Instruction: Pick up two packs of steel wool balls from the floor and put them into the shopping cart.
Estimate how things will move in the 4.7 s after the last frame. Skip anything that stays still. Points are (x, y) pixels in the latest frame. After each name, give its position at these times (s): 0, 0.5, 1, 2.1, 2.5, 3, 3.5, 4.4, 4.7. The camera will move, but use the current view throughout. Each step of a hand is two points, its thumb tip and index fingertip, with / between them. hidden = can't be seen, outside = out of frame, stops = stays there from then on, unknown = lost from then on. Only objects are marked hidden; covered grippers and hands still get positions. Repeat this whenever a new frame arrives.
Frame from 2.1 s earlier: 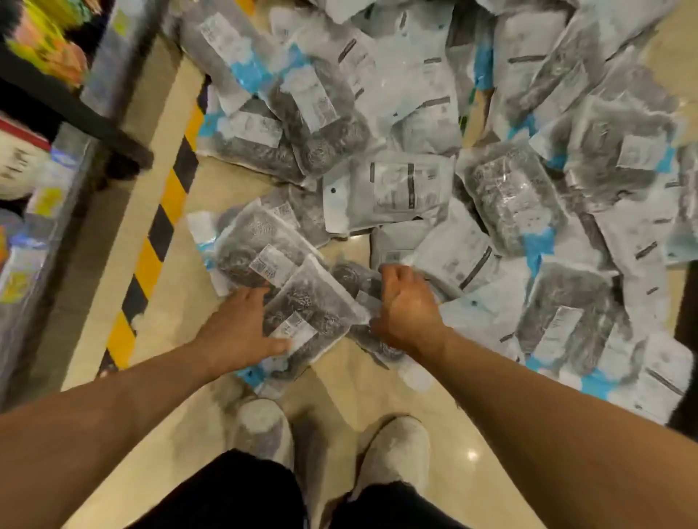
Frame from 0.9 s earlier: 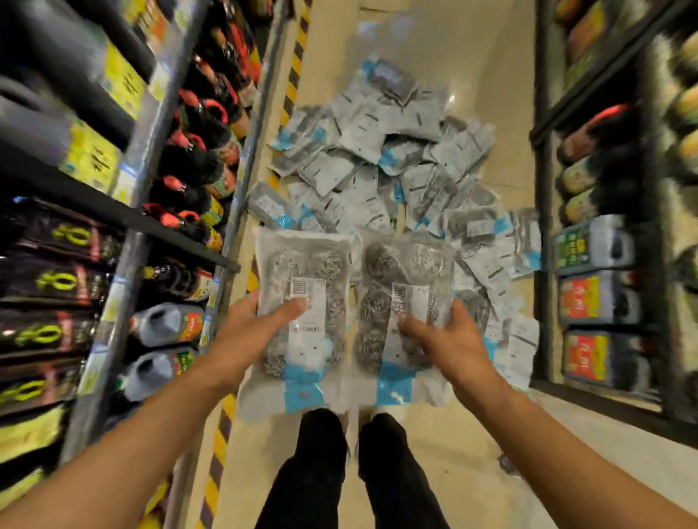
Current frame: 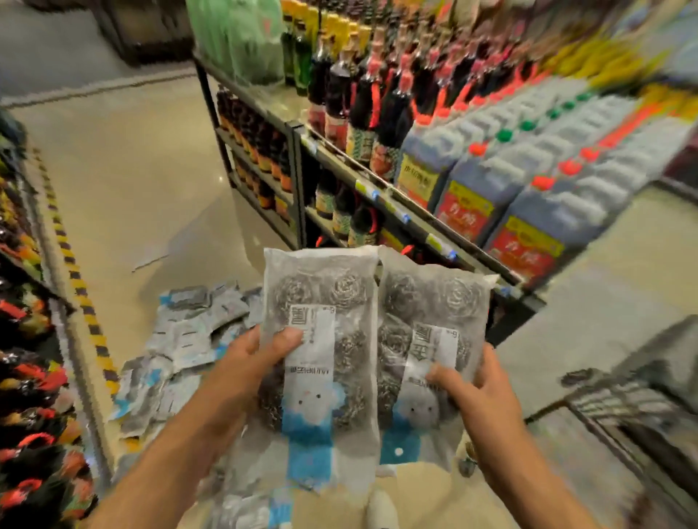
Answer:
pack of steel wool balls: (320, 365) (542, 398) outside outside (696, 368) (668, 377) (664, 370) (652, 365) (652, 365)
pack of steel wool balls: (425, 354) (668, 471) outside outside outside outside (694, 411) (684, 399) (684, 399)
left hand: (307, 336)/(307, 334) (633, 369)/(603, 361) outside outside outside (687, 355)/(688, 351) (686, 356)/(680, 346) outside outside
right hand: (429, 372)/(443, 339) outside outside outside outside outside outside outside outside

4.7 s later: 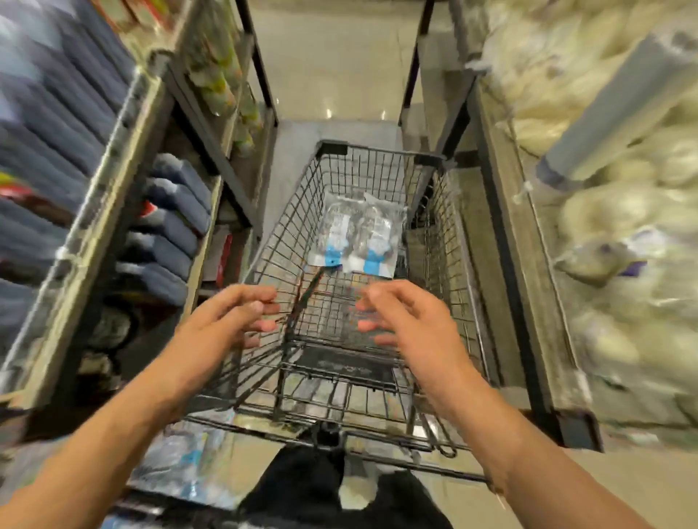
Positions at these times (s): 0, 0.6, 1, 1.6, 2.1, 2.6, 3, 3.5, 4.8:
left hand: (257, 310)/(275, 303) outside outside unknown
right hand: (372, 293)/(361, 299) outside outside unknown

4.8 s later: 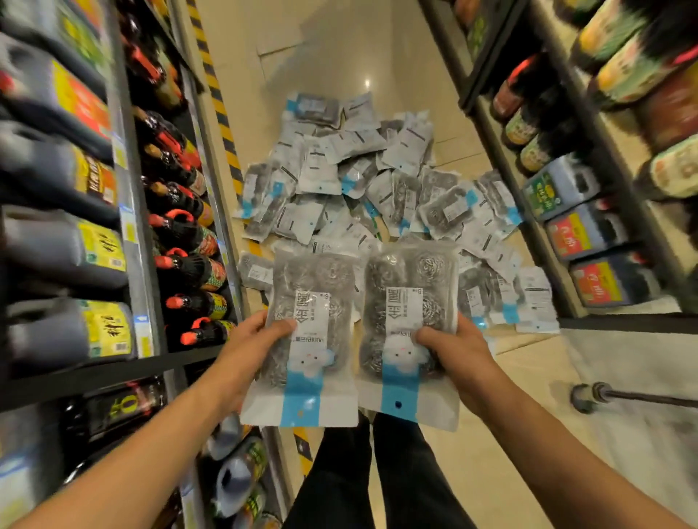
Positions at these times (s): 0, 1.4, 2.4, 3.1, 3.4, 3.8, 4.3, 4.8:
pack of steel wool balls: (308, 336) hidden hidden hidden outside outside outside outside
pack of steel wool balls: (407, 330) hidden hidden outside outside outside outside outside

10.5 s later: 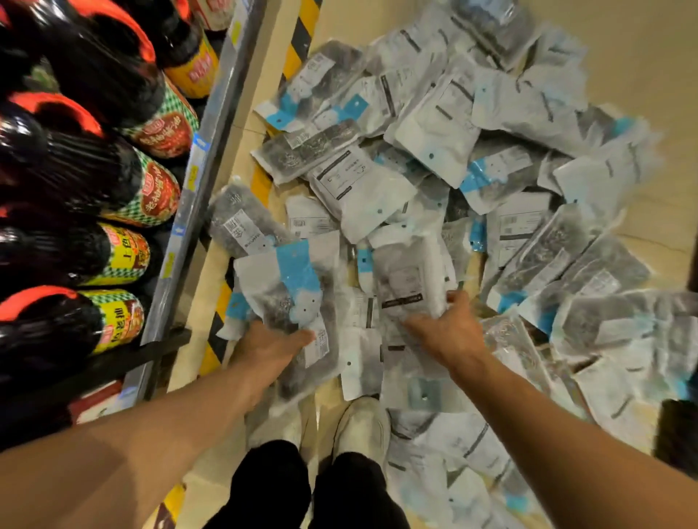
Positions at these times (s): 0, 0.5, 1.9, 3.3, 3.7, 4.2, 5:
pack of steel wool balls: (297, 311) hidden hidden hidden hidden hidden outside
pack of steel wool balls: (412, 316) hidden hidden hidden hidden outside outside

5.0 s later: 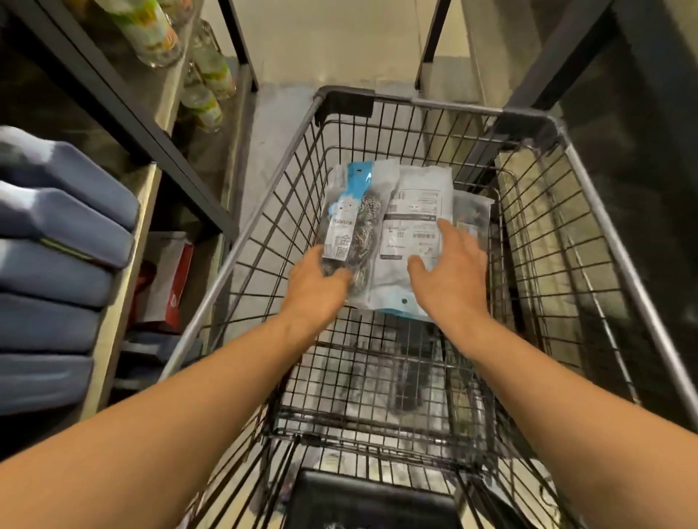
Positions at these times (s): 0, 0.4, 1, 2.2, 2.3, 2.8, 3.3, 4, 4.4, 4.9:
left hand: (351, 270)/(338, 244) (247, 412)/(262, 341) unknown
right hand: (413, 253)/(440, 220) (386, 379)/(350, 354) unknown

